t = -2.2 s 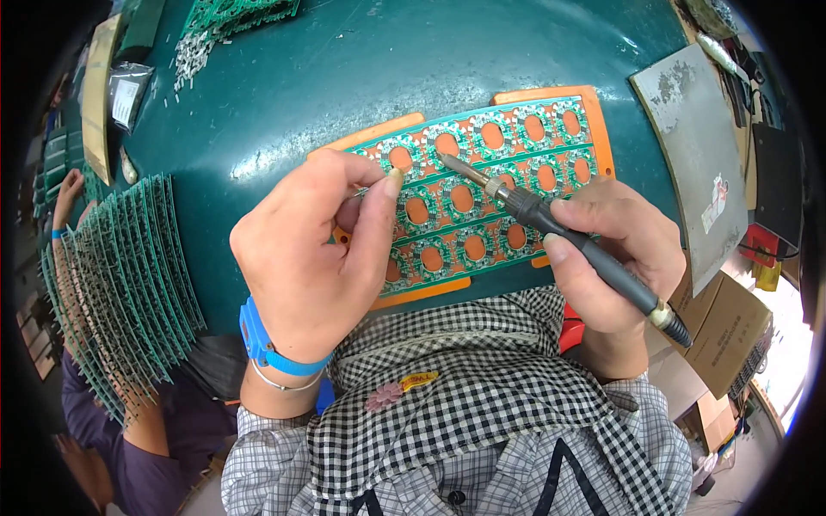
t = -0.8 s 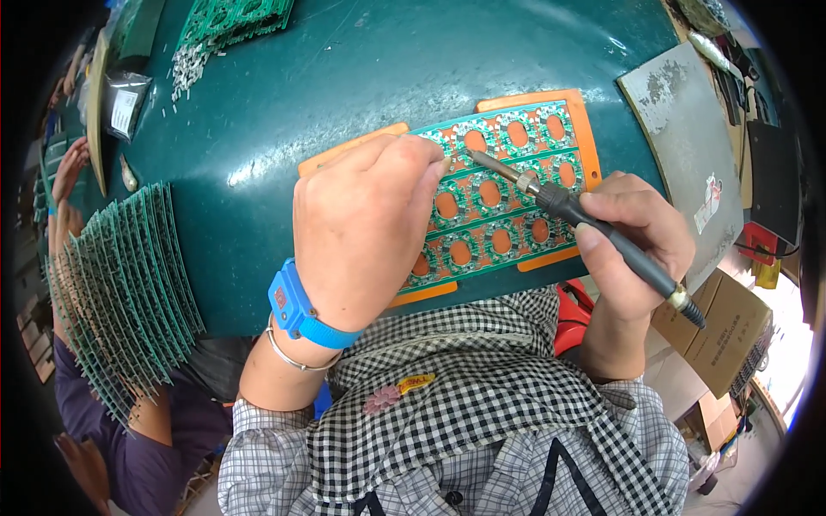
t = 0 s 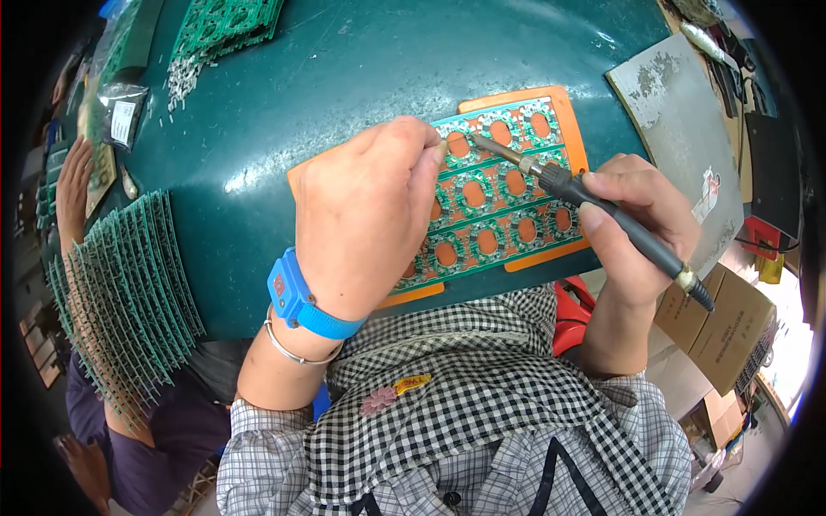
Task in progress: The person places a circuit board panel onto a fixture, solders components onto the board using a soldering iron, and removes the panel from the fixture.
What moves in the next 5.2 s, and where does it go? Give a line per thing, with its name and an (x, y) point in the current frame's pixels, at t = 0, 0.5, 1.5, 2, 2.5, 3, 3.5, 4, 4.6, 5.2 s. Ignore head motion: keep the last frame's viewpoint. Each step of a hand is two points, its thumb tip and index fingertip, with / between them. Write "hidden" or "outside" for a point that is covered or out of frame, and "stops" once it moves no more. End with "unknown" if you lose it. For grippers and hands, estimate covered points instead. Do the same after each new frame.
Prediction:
soldering iron: (594, 208) (619, 210) (634, 202) (624, 197) (643, 199) (652, 200) (653, 188) (660, 189) (489, 323) (452, 301)
thin solder wire: (450, 141) (466, 152) (492, 132) (496, 129) (514, 137) (514, 135) (533, 118) (536, 136) (306, 254) (346, 236)
left hand: (432, 149)/(427, 143) (449, 155)/(445, 150) (473, 137)/(471, 134) (477, 133)/(473, 127) (491, 135)/(489, 132) (487, 139)/(484, 136) (519, 123)/(516, 118) (511, 131)/(509, 127) (292, 269)/(286, 268) (329, 246)/(328, 243)
right hand: (588, 207)/(594, 180) (620, 222)/(628, 194) (632, 209)/(638, 181) (619, 198)/(624, 172) (642, 206)/(647, 179) (649, 210)/(656, 184) (648, 195)/(655, 168) (663, 198)/(667, 170) (488, 337)/(498, 319) (454, 315)/(455, 298)

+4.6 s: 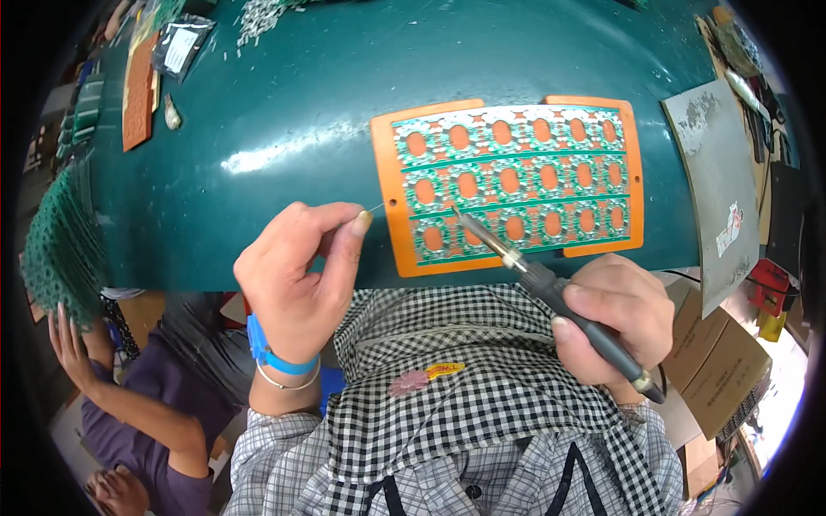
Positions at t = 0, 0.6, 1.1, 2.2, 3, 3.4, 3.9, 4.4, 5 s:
soldering iron: (560, 298) (521, 277) (559, 270) (560, 272) (582, 260) (600, 263) (595, 271) (620, 253) (637, 258)
thin solder wire: (376, 208) (418, 200) (420, 200) (457, 198) (474, 180) (481, 197) (505, 199) (516, 177) (537, 188)
left hand: (355, 221)/(352, 218) (396, 208)/(398, 203) (400, 210)/(397, 209) (436, 205)/(440, 197) (451, 190)/(450, 179) (456, 203)/(461, 192) (481, 205)/(488, 195) (492, 186)/(496, 177) (509, 192)/(520, 183)
right hand: (553, 314)/(574, 291) (517, 293)/(529, 271) (558, 283)/(577, 258) (558, 285)/(573, 264) (581, 269)/(597, 247) (599, 279)/(617, 256) (592, 284)/(607, 262) (618, 264)/(633, 243) (638, 271)/(652, 247)

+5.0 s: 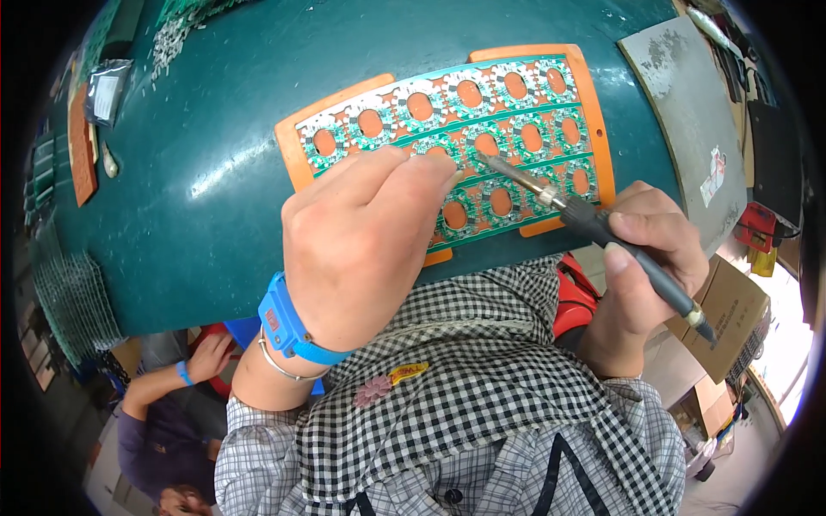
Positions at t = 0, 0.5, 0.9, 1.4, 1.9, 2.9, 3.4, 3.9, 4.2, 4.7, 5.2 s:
soldering iron: (604, 236) (624, 237) (617, 223) (634, 226) (625, 229) (651, 216) (653, 215) (676, 216) (664, 206) (670, 211) (527, 326)
thin solder wire: (466, 169) (476, 179) (485, 145) (500, 159) (517, 158) (531, 151) (541, 140) (549, 131) (562, 123) (560, 141) (314, 244)
left hand: (434, 179)/(443, 168) (446, 184)/(443, 184) (458, 156)/(461, 148) (470, 169)/(477, 158) (488, 168)/(491, 158) (502, 158)/(501, 152) (514, 147)/(516, 140) (518, 140)/(524, 136) (537, 130)/(534, 124) (534, 142)/(538, 139) (294, 268)/(290, 268)
right hand: (607, 251)/(622, 221) (631, 259)/(651, 224) (620, 237)/(631, 205) (639, 242)/(651, 211) (628, 245)/(637, 216) (651, 232)/(659, 202) (653, 230)/(663, 202) (681, 235)/(689, 208) (665, 220)/(673, 193) (672, 224)/(681, 197) (527, 344)/(540, 319)

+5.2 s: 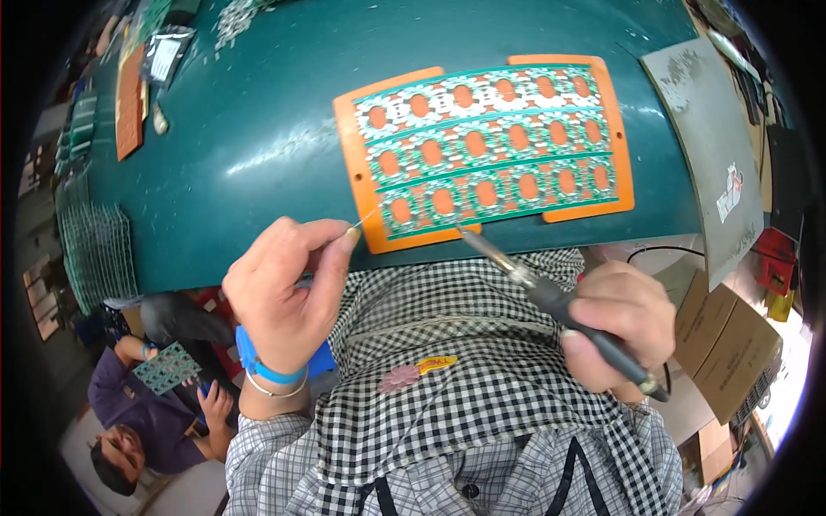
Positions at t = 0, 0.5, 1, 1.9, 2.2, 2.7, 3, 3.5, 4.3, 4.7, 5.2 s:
soldering iron: (563, 310) (511, 293) (505, 302) (525, 282) (526, 280) (559, 285) (539, 290) (576, 280) (560, 276) (591, 282) (597, 284)
thin solder wire: (366, 217) (402, 218) (411, 223) (416, 209) (417, 207) (426, 217) (442, 219) (441, 214) (454, 198) (476, 212) (480, 222)
left hand: (342, 238)/(341, 235) (381, 227)/(379, 224) (390, 234)/(386, 226) (393, 218)/(394, 214) (393, 217)/(394, 213) (405, 221)/(404, 218) (415, 224)/(417, 217) (410, 219)/(410, 215) (426, 209)/(428, 201) (445, 218)/(451, 205) (449, 226)/(451, 221)
right hand: (561, 330)/(577, 302) (505, 304)/(516, 283) (499, 311)/(508, 295) (523, 295)/(535, 270) (522, 294)/(535, 272) (560, 298)/(577, 275) (536, 306)/(549, 284) (576, 295)/(595, 271) (557, 293)/(574, 270) (592, 300)/(611, 271) (597, 301)/(614, 278)

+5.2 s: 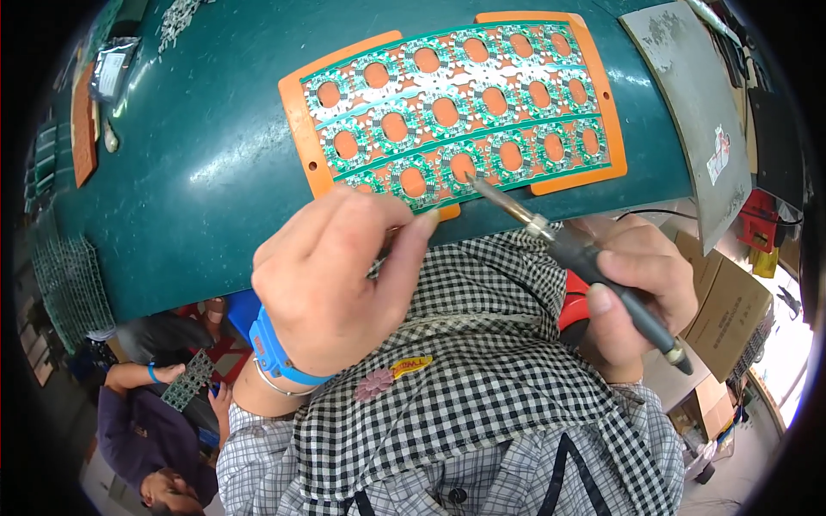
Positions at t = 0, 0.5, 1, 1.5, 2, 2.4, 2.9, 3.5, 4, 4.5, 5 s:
soldering iron: (587, 267) (579, 261) (603, 260) (592, 246) (592, 252) (602, 250) (640, 252) (632, 257) (602, 257) (696, 217) hidden
thin solder wire: (445, 206) (434, 193) (430, 206) (454, 173) (464, 182) (485, 176) (474, 192) (467, 199) (483, 180) (481, 195) (514, 217)
left hand: (410, 213)/(410, 208) (403, 203)/(406, 194) (403, 224)/(395, 216) (424, 185)/(426, 179) (431, 190)/(433, 185) (458, 190)/(465, 178) (438, 191)/(440, 195) (427, 203)/(432, 192) (446, 192)/(450, 180) (434, 205)/(445, 193) (473, 231)/(463, 236)
right hand: (587, 286)/(607, 260) (581, 279)/(600, 249) (601, 280)/(624, 251) (591, 262)/(609, 233) (589, 271)/(607, 245) (602, 269)/(619, 242) (644, 272)/(665, 241) (630, 279)/(653, 250) (599, 272)/(620, 246) (697, 238)/(718, 212) unknown

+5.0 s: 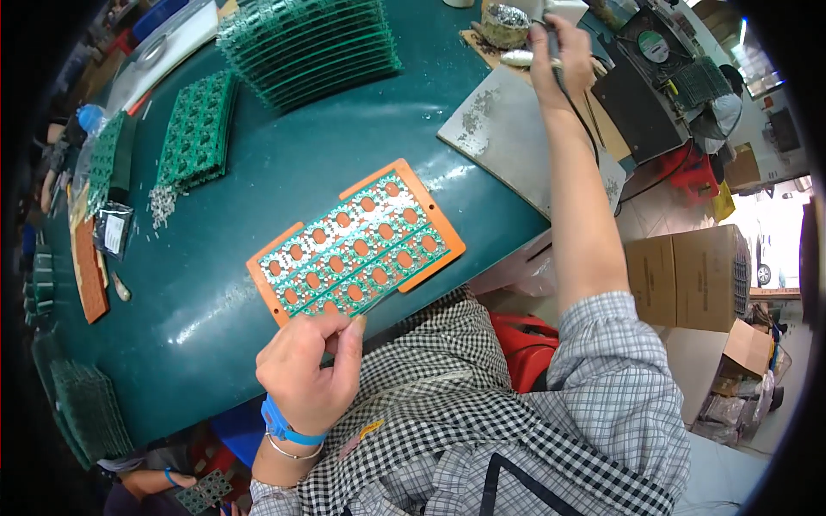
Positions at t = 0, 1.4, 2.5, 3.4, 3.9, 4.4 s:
soldering iron: (552, 41) (467, 291) (490, 291) (490, 276) (506, 274) (502, 278)
thin solder wire: (374, 307) (372, 285) (394, 287) (400, 265) (412, 261) (421, 263)
left hand: (356, 321)/(345, 324) (355, 300)/(355, 288) (377, 302)/(374, 292) (386, 278)/(383, 273) (396, 272)/(397, 264) (404, 276)/(403, 269)
right hand: (535, 26)/(551, 16) (469, 299)/(470, 279) (489, 306)/(491, 286) (494, 284)/(493, 262) (510, 283)/(509, 261) (505, 289)/(505, 266)

